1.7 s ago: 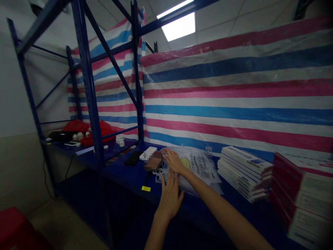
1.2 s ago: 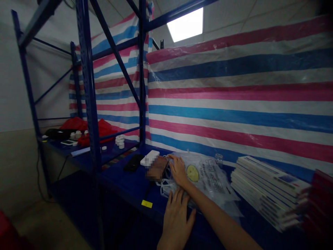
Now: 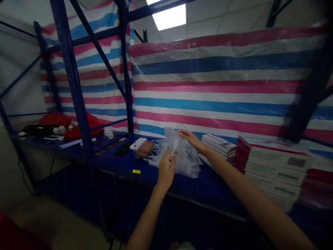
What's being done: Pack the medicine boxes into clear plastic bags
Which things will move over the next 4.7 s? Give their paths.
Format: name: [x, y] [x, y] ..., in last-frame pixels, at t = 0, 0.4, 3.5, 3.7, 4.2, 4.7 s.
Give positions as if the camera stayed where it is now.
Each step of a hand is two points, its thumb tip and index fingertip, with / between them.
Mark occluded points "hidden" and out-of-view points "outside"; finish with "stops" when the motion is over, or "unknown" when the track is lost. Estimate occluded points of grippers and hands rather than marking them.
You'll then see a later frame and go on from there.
clear plastic bag with smiley print: [178, 151] [195, 166] hidden [208, 177] [209, 178] [201, 188]
pink and white medicine box: [273, 153] [273, 153] [273, 153] [273, 159] [258, 141] [212, 175]
left hand: [174, 157]/[178, 153] [196, 170]/[198, 158] unknown
right hand: [179, 134]/[175, 135] [190, 159]/[189, 143] [267, 143]/[251, 123] [284, 158]/[253, 137] [270, 152]/[246, 122] [226, 183]/[206, 160]

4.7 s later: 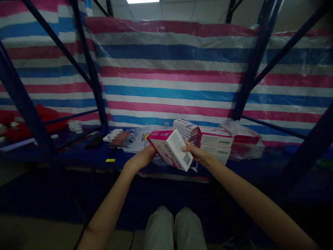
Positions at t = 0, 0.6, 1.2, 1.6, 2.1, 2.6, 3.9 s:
clear plastic bag with smiley print: [162, 160] [157, 151] [162, 155] [160, 153] [165, 148] [168, 150] [164, 151]
pink and white medicine box: [171, 149] [172, 156] [163, 154] [159, 147] [165, 145] [170, 143] [164, 146]
left hand: [158, 152]/[164, 148] [154, 143]/[151, 144] [148, 148]/[151, 145] [166, 167]/[171, 161] [165, 160]/[169, 154] [165, 157]/[167, 149] [155, 135]/[155, 134]
right hand: [180, 152]/[170, 138] [173, 162]/[172, 146] [167, 160]/[159, 146] [160, 151]/[156, 136] [165, 147]/[162, 134] [171, 143]/[166, 132] [182, 161]/[175, 148]

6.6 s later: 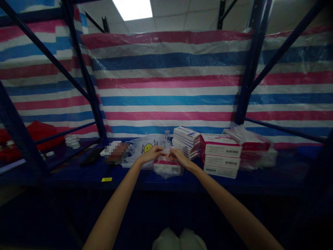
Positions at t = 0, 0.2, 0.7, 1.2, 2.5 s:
left hand: [165, 154]/[166, 156] [164, 153]/[165, 156] [164, 152]/[166, 151] [165, 152]/[168, 152] [154, 149]/[154, 149]
right hand: [170, 147]/[167, 160] [168, 153]/[169, 155] [170, 152]/[165, 148] [171, 153]/[166, 149] [179, 161]/[172, 158]

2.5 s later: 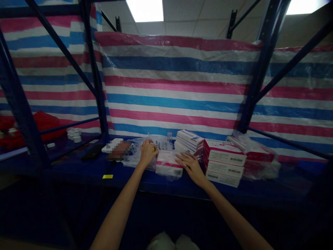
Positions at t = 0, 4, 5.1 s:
clear plastic bag with smiley print: [169, 165] [242, 139] [242, 139]
pink and white medicine box: [169, 165] [242, 140] [242, 140]
left hand: [157, 150]/[157, 150] [159, 160]/[162, 154] [159, 159]/[162, 152]

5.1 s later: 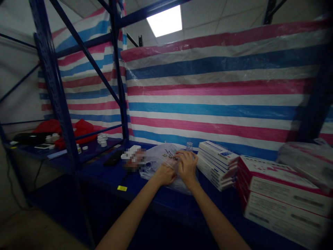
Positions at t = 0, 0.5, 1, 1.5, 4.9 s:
clear plastic bag with smiley print: [168, 164] [171, 166] [171, 163] [170, 164] [188, 183]
left hand: [178, 175]/[181, 166] [169, 167]/[173, 162] [174, 170]/[178, 168] [172, 167]/[174, 166] [170, 177]/[175, 177]
right hand: [179, 161]/[173, 157] [180, 155]/[176, 149] [179, 155]/[176, 151] [178, 156]/[176, 154] [196, 178]/[200, 178]

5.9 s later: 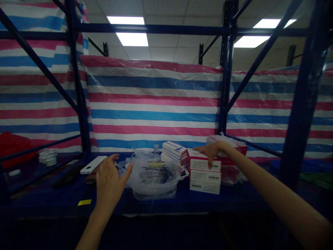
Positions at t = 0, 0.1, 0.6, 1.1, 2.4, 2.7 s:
clear plastic bag with smiley print: [156, 178] [156, 178] [155, 177] [147, 177] [154, 182] [156, 178]
pink and white medicine box: [204, 160] [204, 160] [179, 152] [157, 176] [158, 171] [158, 173]
left hand: [133, 163]/[119, 155] [130, 163]/[121, 161] [132, 164]/[135, 166] [129, 165]/[131, 159] [152, 178]/[149, 165] [142, 155]/[142, 157]
right hand: [211, 167]/[192, 151] [210, 166]/[193, 153] [191, 160]/[172, 143] [161, 178]/[150, 172] [158, 179]/[153, 166] [178, 178]/[173, 168]

